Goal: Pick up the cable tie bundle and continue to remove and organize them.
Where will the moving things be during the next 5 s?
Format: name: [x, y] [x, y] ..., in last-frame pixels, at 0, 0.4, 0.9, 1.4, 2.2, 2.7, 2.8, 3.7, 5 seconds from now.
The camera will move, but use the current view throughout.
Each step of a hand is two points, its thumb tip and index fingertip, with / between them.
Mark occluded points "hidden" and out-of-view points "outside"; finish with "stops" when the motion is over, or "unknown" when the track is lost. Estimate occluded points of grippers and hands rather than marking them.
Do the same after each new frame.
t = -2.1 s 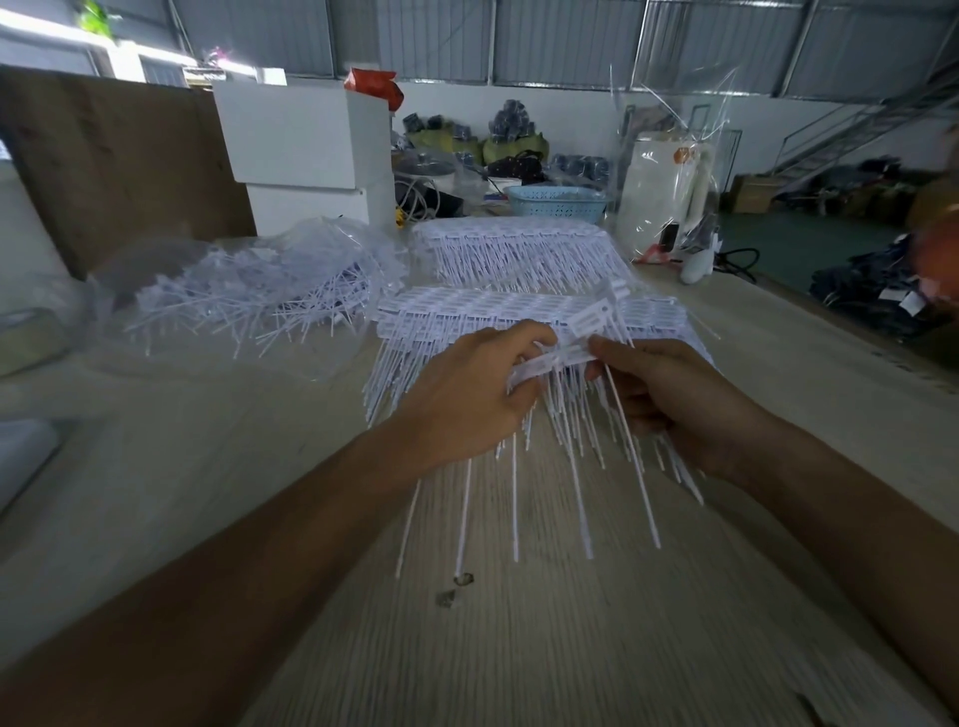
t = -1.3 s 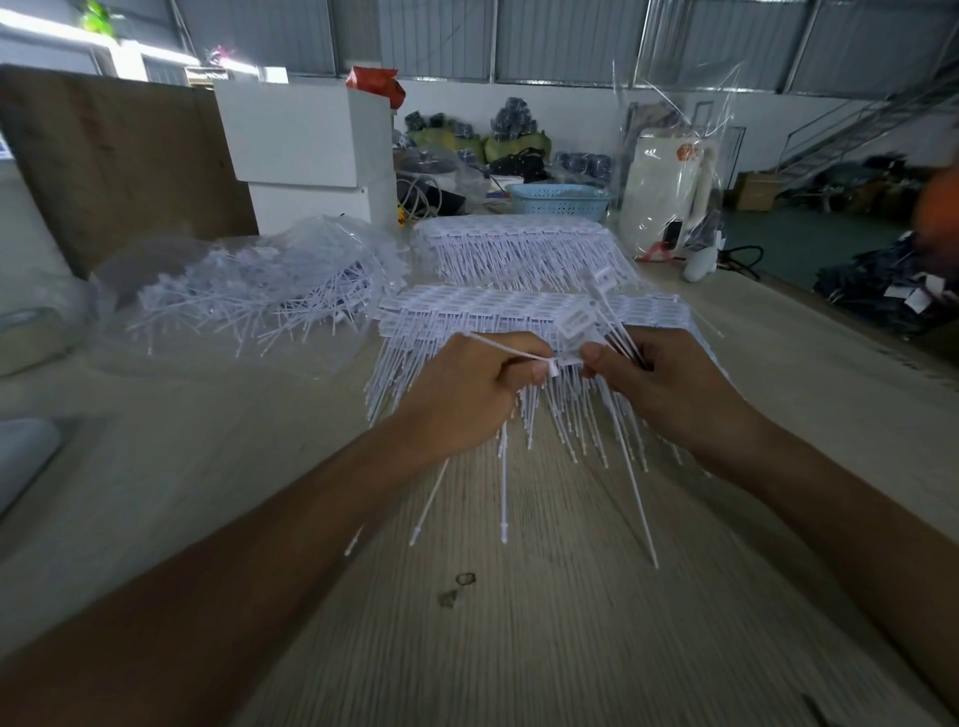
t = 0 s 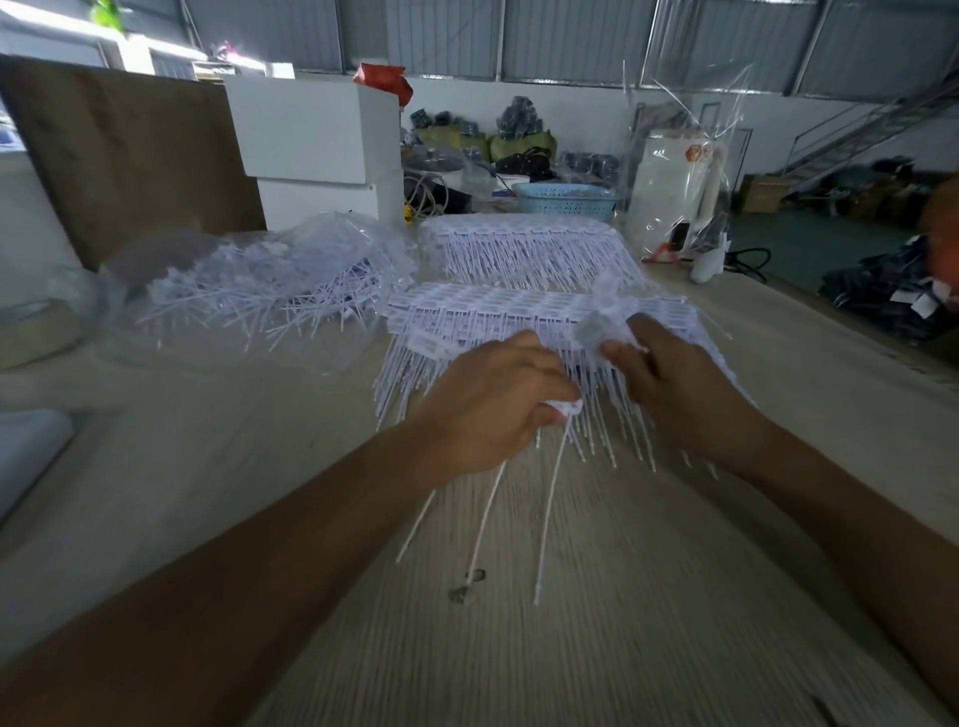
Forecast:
bunch of white cable ties: [596, 352] [590, 360] [595, 343] [597, 337] [598, 335] [600, 347] [605, 340] [613, 338] [616, 326]
left hand: [568, 412]/[577, 394] [589, 379]/[583, 361] [552, 351]/[565, 344] [551, 347]/[564, 346] [559, 394]/[573, 368] [596, 379]/[581, 339] [577, 372]/[583, 331] [570, 376]/[576, 345] [562, 354]/[572, 329]
right hand: [606, 343]/[620, 365] [582, 347]/[610, 397] [601, 330]/[601, 379] [601, 328]/[612, 376] [598, 348]/[643, 372] [586, 347]/[612, 390] [594, 339]/[613, 381] [605, 325]/[612, 383] [603, 322]/[615, 372]

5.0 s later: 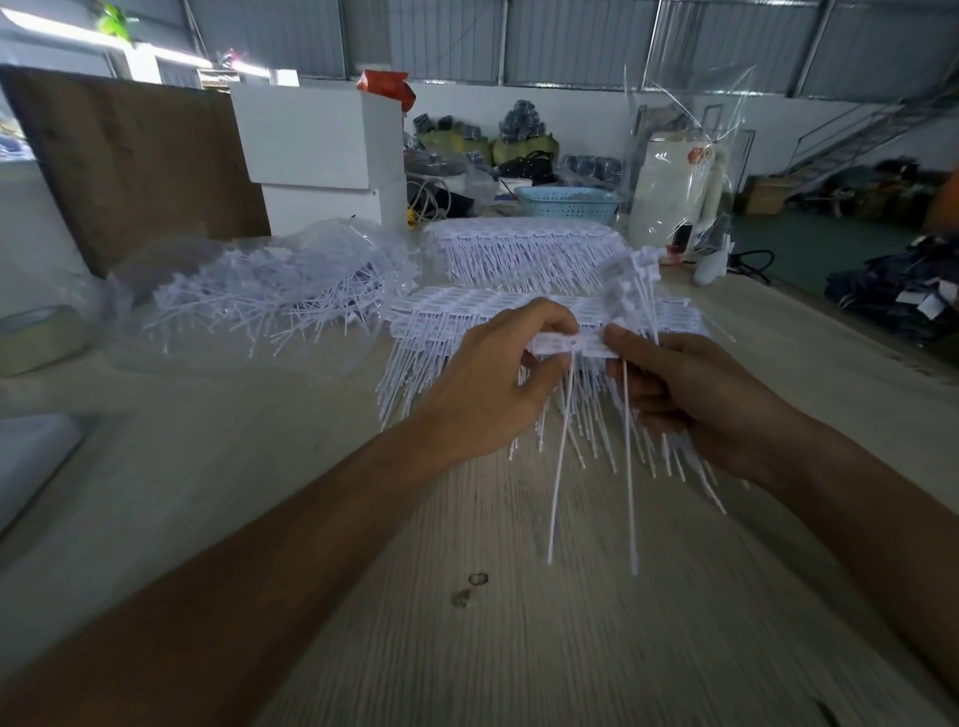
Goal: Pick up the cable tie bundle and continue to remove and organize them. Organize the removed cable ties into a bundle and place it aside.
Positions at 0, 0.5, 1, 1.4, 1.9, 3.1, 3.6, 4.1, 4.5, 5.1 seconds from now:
bunch of white cable ties: [617, 330] [626, 326] [649, 327] [616, 375] [599, 380] [364, 342] hidden hidden hidden hidden
clear plastic bag of cable ties: [270, 292] [270, 292] [270, 292] [270, 292] [270, 292] [245, 284] [247, 280] [251, 276] [267, 279] [279, 289]
left hand: [564, 358]/[574, 333] [556, 351]/[563, 362] [563, 349]/[579, 335] [576, 366]/[577, 336] [562, 347]/[571, 307] [269, 234]/[275, 232] [283, 234]/[282, 206] [308, 246]/[293, 200] [257, 250]/[274, 227] [425, 343]/[396, 359]
right hand: [604, 325]/[617, 376] [604, 338]/[610, 384] [627, 309]/[630, 363] [595, 340]/[568, 377] [559, 390]/[567, 418] [330, 352]/[322, 377] [345, 292]/[351, 286] [308, 254]/[317, 240] [341, 366]/[340, 361] [721, 366]/[734, 368]

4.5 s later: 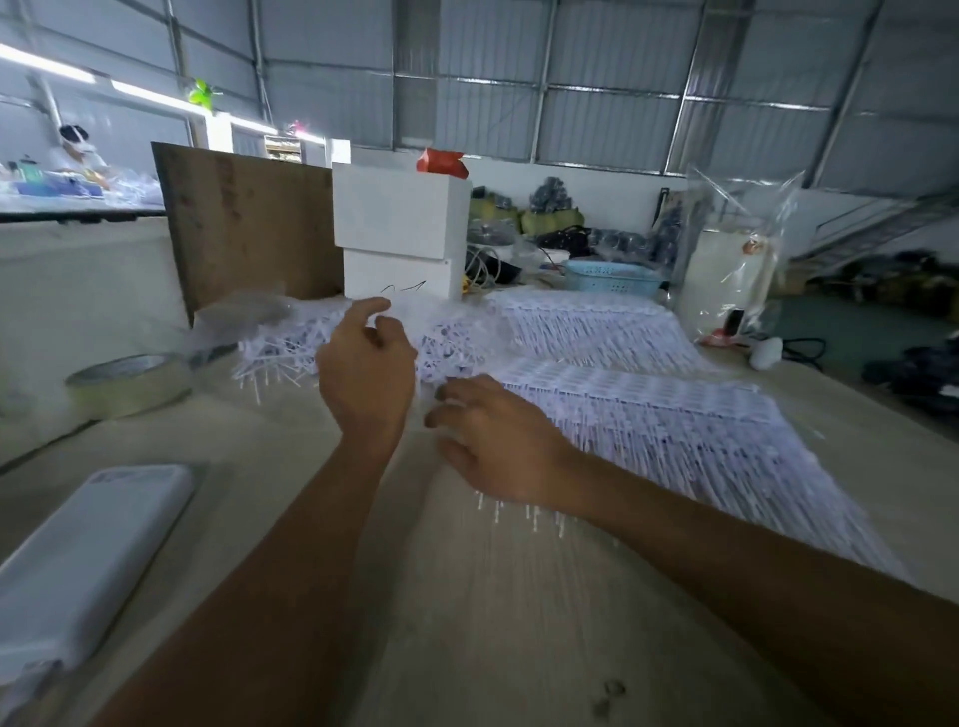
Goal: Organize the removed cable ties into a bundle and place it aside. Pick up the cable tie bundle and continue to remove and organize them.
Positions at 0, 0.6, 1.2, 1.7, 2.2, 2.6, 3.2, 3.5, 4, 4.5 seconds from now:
strip of white cable ties: hidden hidden hidden [633, 383] [633, 384] [632, 386] [631, 388] [666, 344] [673, 365] [651, 425]
left hand: [378, 322]/[392, 301] [509, 416]/[480, 430] [506, 420]/[482, 433] [502, 419]/[482, 431] [503, 416]/[484, 429] [503, 417]/[483, 431] [500, 415]/[483, 428] [513, 392]/[487, 411] [517, 371]/[511, 348] [475, 320]/[500, 334]
right hand: [442, 437]/[436, 431] [809, 462]/[820, 465] [783, 401]/[794, 410] [773, 336]/[762, 334] [802, 405]/[801, 400] [799, 389]/[791, 408] [750, 399]/[765, 390] [814, 331]/[806, 330] [891, 383]/[875, 378] [839, 386]/[829, 386]

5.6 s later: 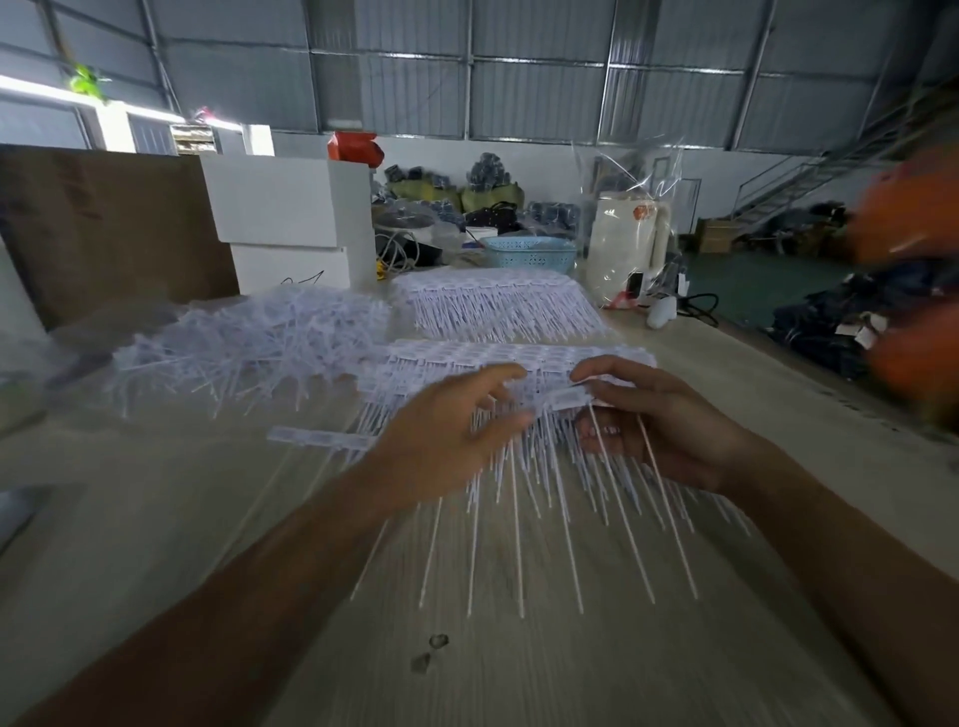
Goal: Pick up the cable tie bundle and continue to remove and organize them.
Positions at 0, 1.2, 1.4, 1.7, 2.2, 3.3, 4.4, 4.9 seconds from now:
strip of white cable ties: [502, 427] [469, 432] [464, 427] [459, 430] [452, 441] [425, 456] [448, 444] [422, 429]
left hand: [532, 415]/[530, 375] [519, 410]/[520, 401] [521, 403]/[520, 403] [519, 400]/[519, 402] [518, 399]/[528, 416] [549, 432]/[532, 389] [508, 401]/[521, 419] [531, 437]/[538, 413]
right hand: [592, 388]/[575, 381] [547, 397]/[547, 416] [548, 393]/[551, 400] [551, 388]/[548, 394] [558, 386]/[554, 391] [538, 402]/[541, 434] [544, 396]/[545, 406] [573, 394]/[566, 403]

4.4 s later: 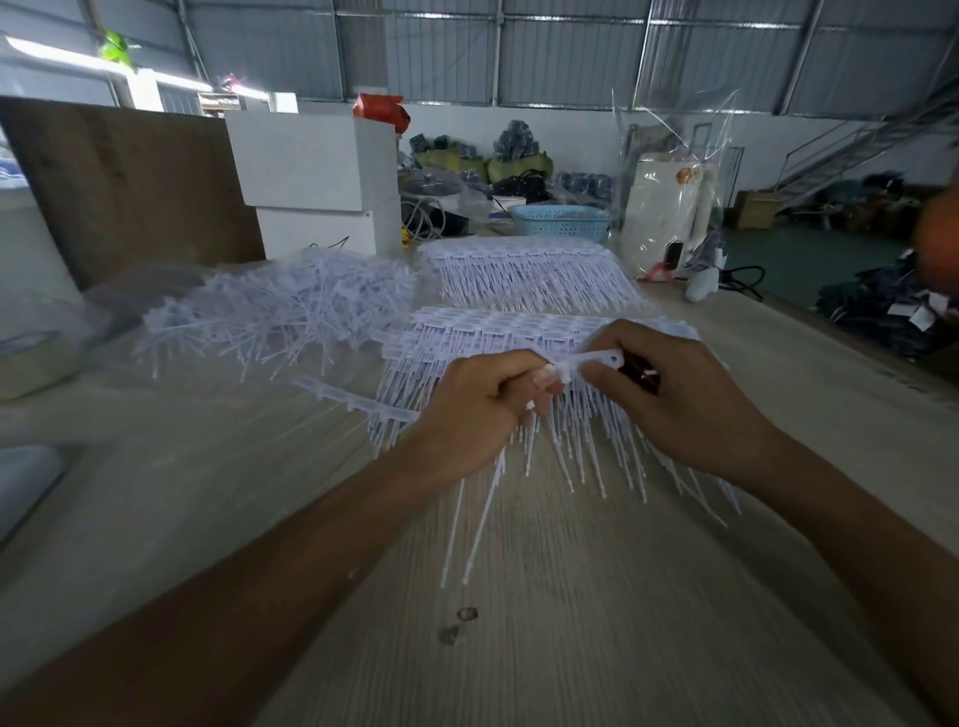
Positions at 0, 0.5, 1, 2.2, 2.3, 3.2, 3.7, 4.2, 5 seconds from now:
strip of white cable ties: [479, 412] [452, 396] [482, 394] [480, 413] [467, 414] [487, 414] [487, 407] [483, 398] [508, 394]
left hand: [545, 368]/[557, 388] [568, 408]/[576, 383] [558, 385]/[561, 348] [552, 391]/[565, 379] [553, 396]/[563, 376] [553, 394]/[561, 382] [560, 388]/[559, 368] [565, 393]/[553, 369] [542, 367]/[545, 375]
right hand: [585, 364]/[585, 375] [613, 364]/[606, 374] [583, 364]/[572, 382] [590, 356]/[597, 374] [592, 354]/[598, 371] [584, 364]/[576, 343] [585, 357]/[619, 407] [557, 375]/[568, 431] [574, 350]/[600, 401]

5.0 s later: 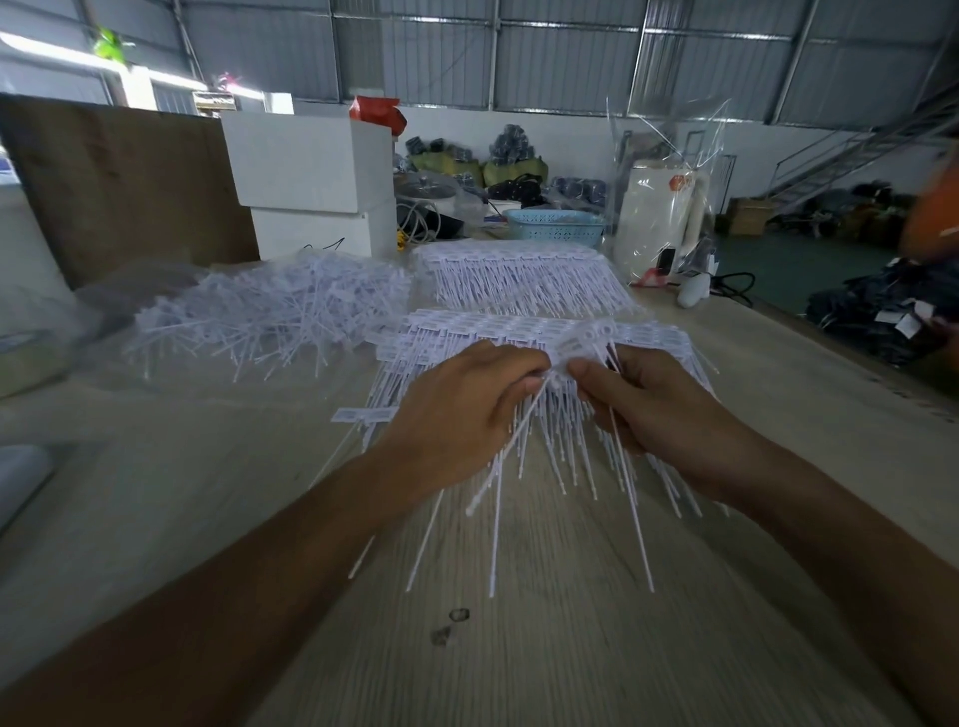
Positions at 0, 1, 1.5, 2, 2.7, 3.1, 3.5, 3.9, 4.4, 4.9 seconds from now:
strip of white cable ties: [502, 397] [469, 379] [497, 390] [515, 384] [524, 393] [524, 390] [525, 379] [519, 384] [513, 397] [519, 388]
left hand: [536, 370]/[540, 378] [546, 377]/[546, 347] [567, 385]/[559, 354] [534, 378]/[538, 355] [539, 372]/[542, 383] [535, 371]/[549, 386] [535, 359]/[549, 337] [520, 359]/[548, 341] [491, 388]/[547, 356] [556, 385]/[542, 353]
right hand: [568, 354]/[593, 404] [614, 319]/[611, 360] [561, 356]/[592, 405] [575, 355]/[567, 385] [567, 366]/[573, 386] [571, 362]/[578, 376] [584, 351]/[580, 393] [579, 359]/[605, 410] [574, 374]/[603, 425] [583, 356]/[575, 395]

